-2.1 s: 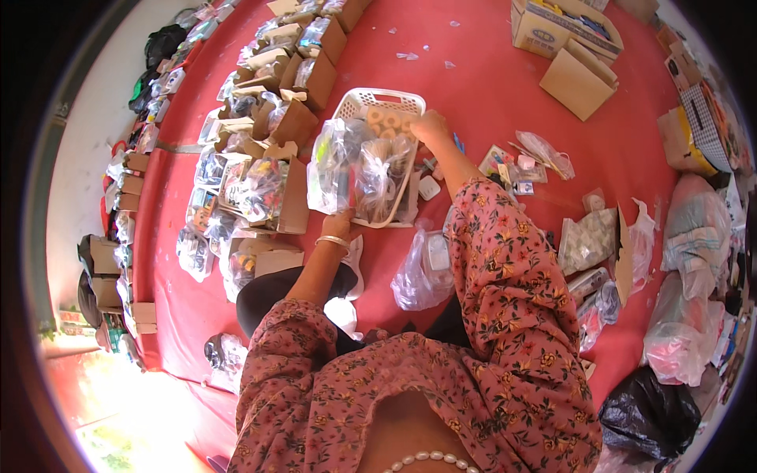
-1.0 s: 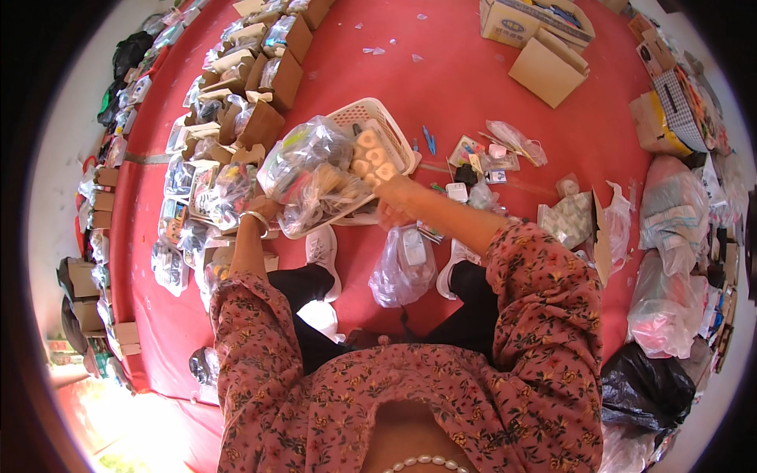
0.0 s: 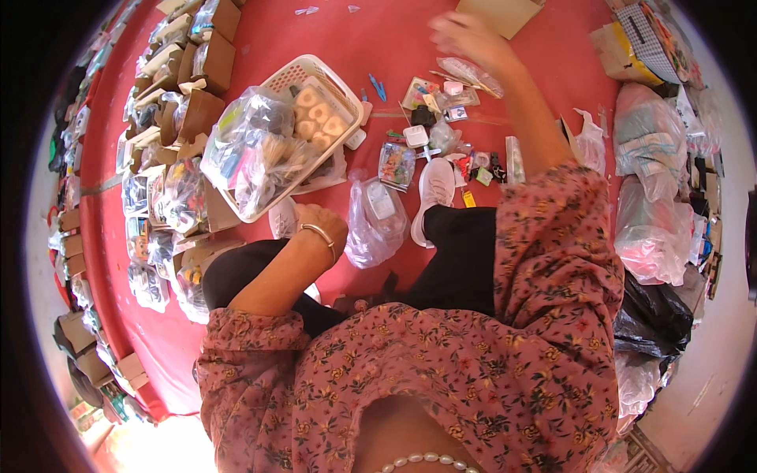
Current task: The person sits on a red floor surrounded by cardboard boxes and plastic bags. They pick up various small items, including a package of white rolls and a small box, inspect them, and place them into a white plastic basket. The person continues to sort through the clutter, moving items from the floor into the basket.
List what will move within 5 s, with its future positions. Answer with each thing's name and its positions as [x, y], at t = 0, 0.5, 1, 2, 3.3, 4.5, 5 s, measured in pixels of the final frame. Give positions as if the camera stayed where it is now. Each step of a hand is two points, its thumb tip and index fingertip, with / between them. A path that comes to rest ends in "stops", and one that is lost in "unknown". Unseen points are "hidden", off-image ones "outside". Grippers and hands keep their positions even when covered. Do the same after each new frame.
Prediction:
small clear bag with green and blue items: hidden [468, 247] [468, 247] [464, 261] [330, 60] [294, 79] [294, 79]
left hand: [344, 242]/[338, 229] [335, 238]/[338, 225] [308, 236]/[319, 225] [293, 239]/[302, 231] [352, 237]/[351, 230] [350, 255]/[348, 249] [333, 273]/[332, 256]
right hand: [433, 30]/[429, 33] [453, 280]/[454, 282] [446, 296]/[441, 299] [441, 243]/[448, 240] [329, 49]/[336, 47] [326, 23]/[325, 23] [429, 128]/[430, 122]

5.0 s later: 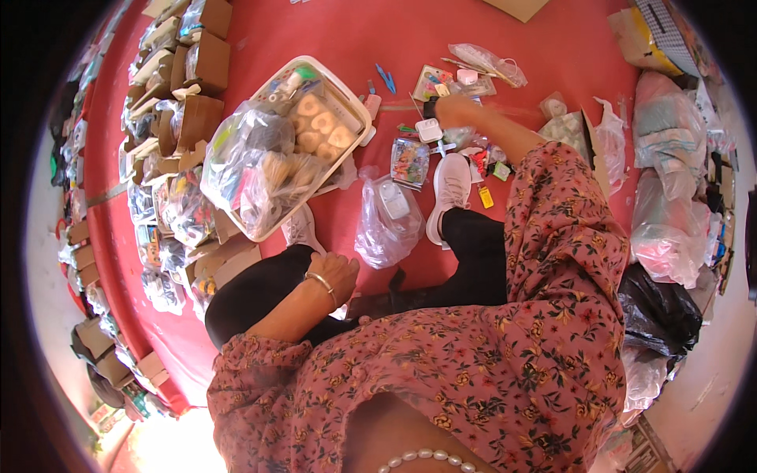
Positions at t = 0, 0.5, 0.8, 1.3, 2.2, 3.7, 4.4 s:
stack of colorful printed packets: [409, 162] [406, 158] [406, 150] [428, 137] [422, 147] [357, 167] [345, 166]
left hand: [350, 287]/[348, 269] [339, 281]/[341, 262] [342, 275]/[343, 257] [342, 275]/[344, 256] [387, 219]/[375, 177] [391, 260]/[323, 132] [396, 247]/[291, 141]
right hand: [443, 125]/[443, 117] [401, 185]/[387, 161] [405, 167]/[402, 143] [437, 122]/[445, 113] [453, 149]/[431, 117] [350, 253]/[308, 117] [346, 161]/[316, 100]

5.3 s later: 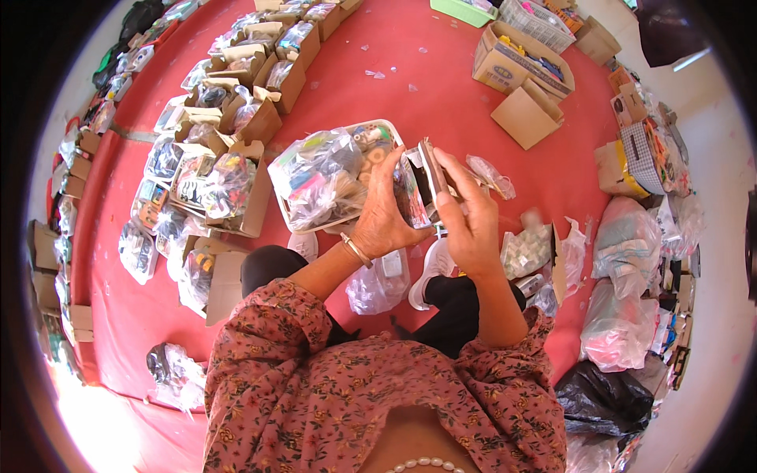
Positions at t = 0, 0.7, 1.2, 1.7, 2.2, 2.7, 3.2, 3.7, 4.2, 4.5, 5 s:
stack of colorful printed packets: [421, 184] [416, 189] [420, 185] [413, 190] [423, 207] [428, 207] [419, 213] [423, 202] [421, 206] [416, 207] [413, 210]
left hand: [436, 224]/[401, 149] [428, 227]/[401, 149] [425, 224]/[402, 149] [421, 226]/[398, 154] [428, 243]/[415, 164] [429, 248]/[423, 167] [421, 251]/[414, 169] [426, 260]/[414, 162] [426, 264]/[406, 156] [422, 258]/[390, 158] [424, 254]/[381, 156]
right hand: [448, 196]/[444, 157] [443, 188]/[430, 160] [459, 177]/[445, 167] [439, 185]/[437, 175] [432, 209]/[439, 188] [449, 183]/[439, 180] [418, 190]/[420, 177] [457, 185]/[444, 159] [435, 199]/[421, 166] [425, 199]/[422, 157] [515, 153]/[441, 143]

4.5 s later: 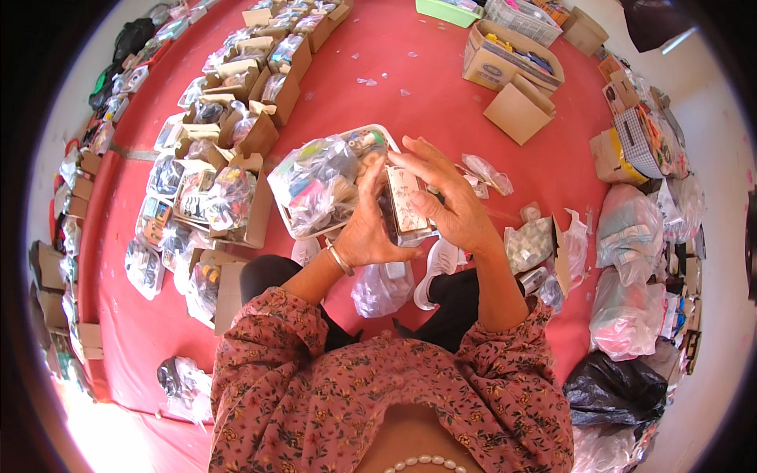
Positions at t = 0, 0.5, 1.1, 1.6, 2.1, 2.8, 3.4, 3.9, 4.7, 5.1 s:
stack of colorful printed packets: [407, 203] [405, 207] [401, 207] [374, 190] [373, 192] [399, 203] [422, 168] [381, 172] [373, 177] [377, 174]
left hand: [418, 253]/[379, 159] [420, 249]/[371, 157] [420, 250]/[381, 155] [344, 164]/[386, 158] [345, 171]/[392, 167] [375, 208]/[402, 169] [437, 287]/[438, 268] [425, 290]/[426, 274] [421, 292]/[423, 278] [414, 283]/[420, 269]
right hand: [414, 193]/[409, 155] [497, 143]/[425, 141] [411, 193]/[396, 170] [398, 227]/[398, 161] [377, 224]/[376, 176] [422, 195]/[417, 193] [438, 159]/[432, 155] [390, 163]/[395, 160] [372, 178]/[367, 150] [431, 131]/[437, 126]

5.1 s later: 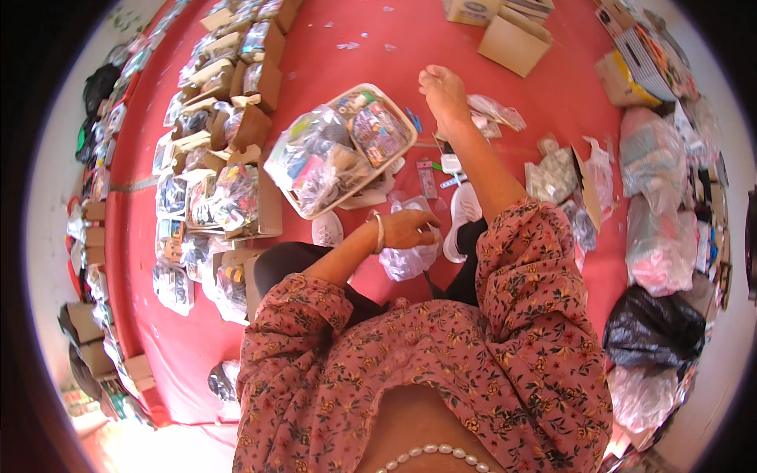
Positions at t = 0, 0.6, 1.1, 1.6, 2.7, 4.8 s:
pile of flat white plastic bags: hidden [300, 333] [300, 333] [300, 333] [322, 312] hidden
left hand: [435, 240]/[439, 224] [422, 256]/[420, 248] [346, 304]/[347, 288] [291, 354]/[291, 347] [341, 330]/[341, 329] [298, 198]/[306, 188]
right hand: [418, 76]/[424, 69] [424, 125]/[417, 124] [424, 135]/[423, 134] [428, 132]/[426, 132] [410, 161]/[408, 163] [363, 175]/[360, 178]

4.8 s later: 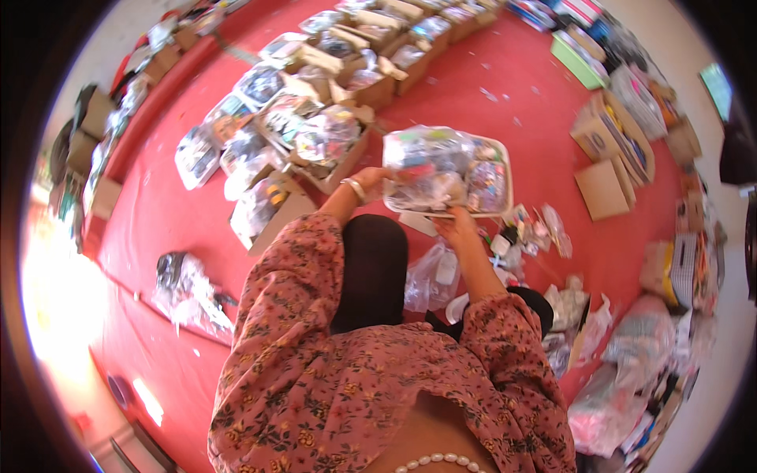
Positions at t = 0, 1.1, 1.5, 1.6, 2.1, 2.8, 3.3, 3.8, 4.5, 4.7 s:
white plastic basket of bagged goods: [447, 171] [455, 166] [409, 139] [367, 135] [178, 191] [200, 214] [213, 215] [215, 212] hidden hidden
left hand: [392, 181]/[402, 179] [387, 184]/[400, 160] [359, 179]/[360, 168] [325, 186]/[328, 174] [193, 245]/[189, 241] [229, 236]/[232, 232] [236, 235]/[239, 234] [261, 285]/[260, 283] [419, 149]/[430, 145] [492, 168]/[507, 182]
right hand: [449, 206]/[443, 207] [453, 194]/[450, 191] [437, 163]/[430, 164] [404, 152]/[400, 158] [358, 146]/[352, 152] [498, 201]/[492, 203] [480, 204]/[476, 208] [479, 226]/[475, 226] [475, 217]/[504, 203] [484, 220]/[503, 198]

